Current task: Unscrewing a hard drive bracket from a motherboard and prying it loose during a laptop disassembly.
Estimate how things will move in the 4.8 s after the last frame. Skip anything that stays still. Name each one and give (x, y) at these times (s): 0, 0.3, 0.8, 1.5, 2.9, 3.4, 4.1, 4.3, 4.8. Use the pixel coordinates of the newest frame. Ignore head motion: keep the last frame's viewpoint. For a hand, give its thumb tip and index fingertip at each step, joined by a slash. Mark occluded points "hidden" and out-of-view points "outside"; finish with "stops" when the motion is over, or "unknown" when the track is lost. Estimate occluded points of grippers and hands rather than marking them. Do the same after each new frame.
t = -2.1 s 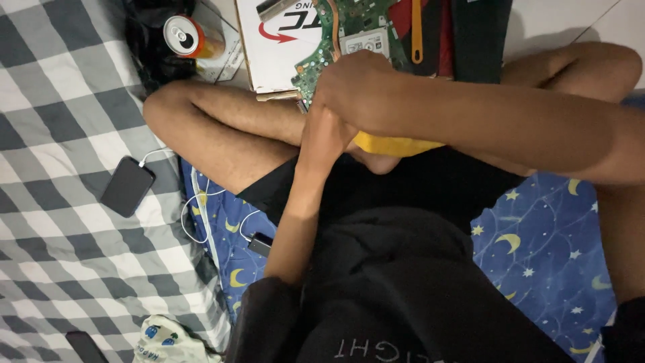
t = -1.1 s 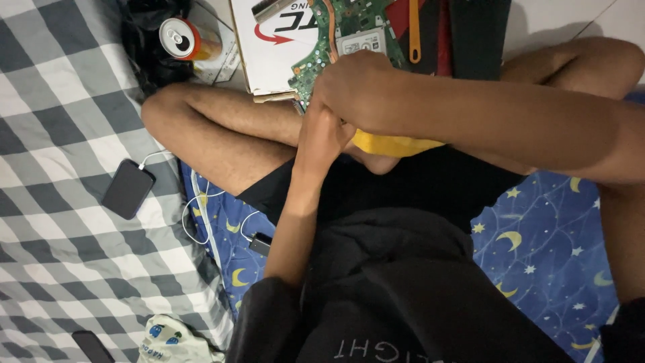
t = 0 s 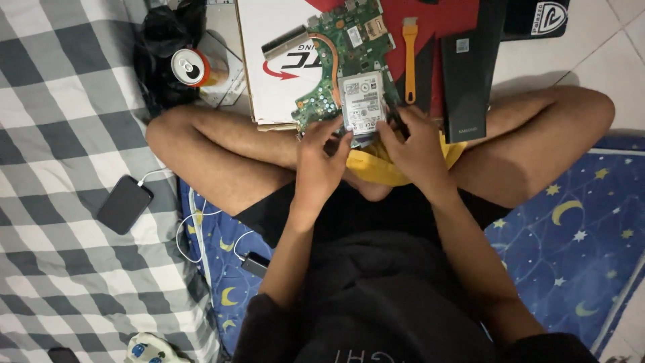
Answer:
silver hard drive in metal bracket: (363, 103) (360, 105) (375, 124) (374, 133) (292, 222) (278, 238) (290, 256) (289, 258) (282, 253)
black screwdriver: (400, 123) (402, 122) (433, 148) (438, 164) (369, 236) (364, 237) (365, 245) stops
left hand: (351, 134)/(341, 114) (342, 133)/(339, 114) (350, 167)/(335, 141) (341, 174)/(329, 148) (325, 225)/(310, 229) (312, 227)/(234, 224) (313, 228)/(259, 249) (309, 227)/(257, 250) (308, 236)/(251, 238)
right hand: (380, 122)/(384, 114) (377, 118)/(380, 103) (391, 152)/(402, 125) (392, 167)/(405, 138) (386, 249)/(372, 235) (381, 252)/(369, 236) (375, 261)/(361, 234) (373, 264)/(363, 235) (367, 265)/(371, 233)

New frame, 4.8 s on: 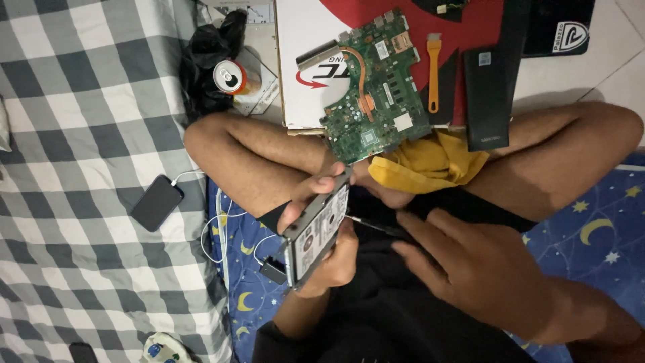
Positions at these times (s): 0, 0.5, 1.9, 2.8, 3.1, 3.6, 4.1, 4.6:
silver hard drive in metal bracket: (317, 231) (310, 227) (312, 235) (310, 230) (312, 228) (306, 230) (299, 223) (310, 226)
black screwdriver: (391, 232) (388, 233) (388, 235) (383, 228) (383, 229) (379, 226) stops
left hand: (339, 222)/(295, 207) (332, 224)/(286, 203) (332, 219)/(288, 217) (329, 219)/(287, 209) (330, 220)/(290, 206) (326, 222)/(284, 206) (319, 223)/(278, 201) (329, 209)/(302, 197)
right hand: (395, 252)/(400, 222) (420, 258)/(399, 234) (391, 252)/(398, 230) (382, 249)/(397, 231) (382, 246)/(403, 244) (377, 245)/(385, 225) (375, 242)/(379, 226) (379, 241)/(385, 222)

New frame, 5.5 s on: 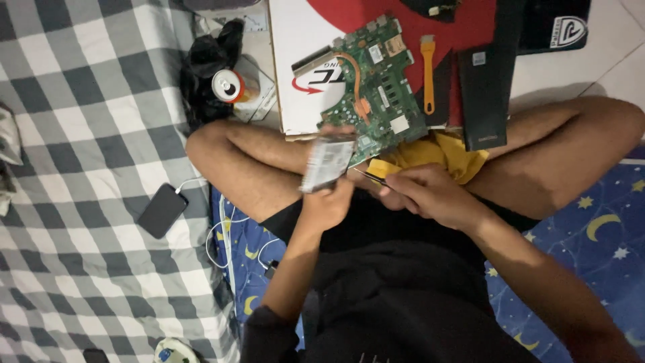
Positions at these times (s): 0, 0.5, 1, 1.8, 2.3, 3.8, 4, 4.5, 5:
silver hard drive in metal bracket: (328, 164) (297, 171) (367, 167) (375, 130) stops
black screwdriver: (383, 182) (415, 189) (431, 161) (406, 129) (412, 124) (412, 174) (417, 184) (428, 195) (433, 192)
left hand: (349, 178)/(329, 134) (334, 201)/(273, 127) (387, 202)/(371, 151) (367, 146)/(349, 128) (328, 101)/(321, 106) (331, 136)/(337, 138) (356, 164)/(362, 160) (369, 172)/(374, 169) (379, 170)/(386, 168)
right hand: (390, 173)/(395, 203) (427, 192)/(417, 198) (410, 162)/(410, 168) (390, 136)/(393, 141) (392, 128)/(397, 132) (423, 179)/(416, 163) (421, 189)/(412, 169) (430, 201)/(424, 182) (438, 197)/(428, 180)

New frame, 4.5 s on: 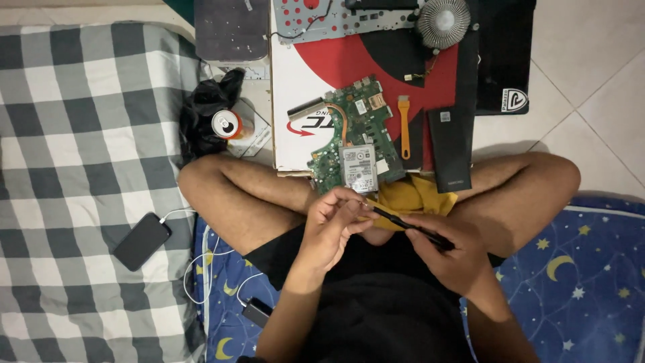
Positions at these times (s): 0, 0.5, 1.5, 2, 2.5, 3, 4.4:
black screwdriver: (407, 225) (411, 223) (395, 212) (399, 207) (393, 203) (388, 199) (385, 197)
left hand: (356, 204)/(360, 202) (364, 204)/(370, 202) (375, 196)/(380, 197) (363, 197)/(378, 191) (355, 200)/(378, 192) (346, 194)/(377, 191) (348, 200)/(375, 190)
right hand: (409, 231)/(403, 214) (415, 228)/(407, 213) (386, 209)/(387, 207) (387, 203)/(389, 198) (379, 201)/(387, 198) (373, 198)/(393, 206) (371, 196)/(390, 206)

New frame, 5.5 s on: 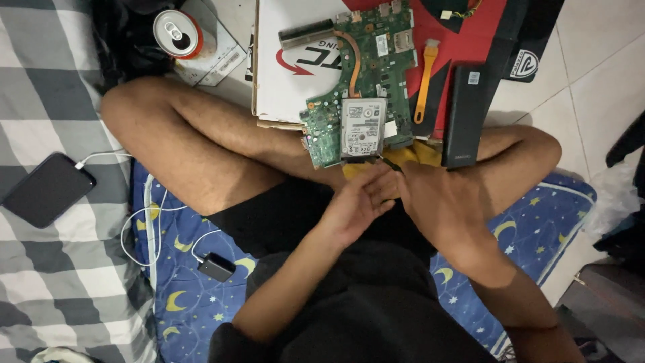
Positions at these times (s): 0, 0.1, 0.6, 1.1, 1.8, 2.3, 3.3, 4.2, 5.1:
left hand: (375, 169)/(391, 166) (384, 169)/(395, 170) (387, 166)/(385, 177) (377, 162)/(380, 164) (378, 163)/(377, 168) stops
right hand: (385, 166)/(410, 176) (383, 169)/(408, 176) (389, 173)/(413, 179) (406, 168)/(417, 182) (403, 166)/(414, 187) (388, 170)/(410, 186) (397, 174)/(412, 186) (402, 168)/(408, 174) (395, 176)/(407, 183)

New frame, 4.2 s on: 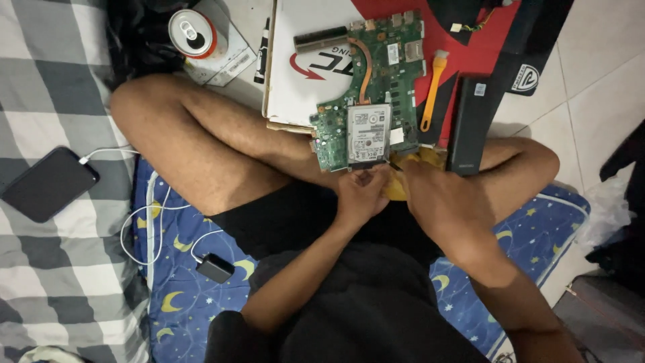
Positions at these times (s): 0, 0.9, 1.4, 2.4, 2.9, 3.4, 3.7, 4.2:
black screwdriver: (397, 168) (404, 174) (447, 181) (436, 194) (449, 196) (448, 199) (462, 195) (454, 209)
left hand: (383, 170)/(384, 175) (383, 170)/(384, 177) (373, 174)/(384, 174) outside outside (285, 3)/(291, 6) (387, 107)/(393, 114) (393, 180)/(396, 179)
right hand: (411, 173)/(416, 180) (404, 181)/(414, 188) (444, 186)/(441, 172) (435, 203)/(432, 189) (449, 205)/(445, 193) (446, 201)/(439, 186) (459, 199)/(453, 183) (454, 210)/(444, 192)

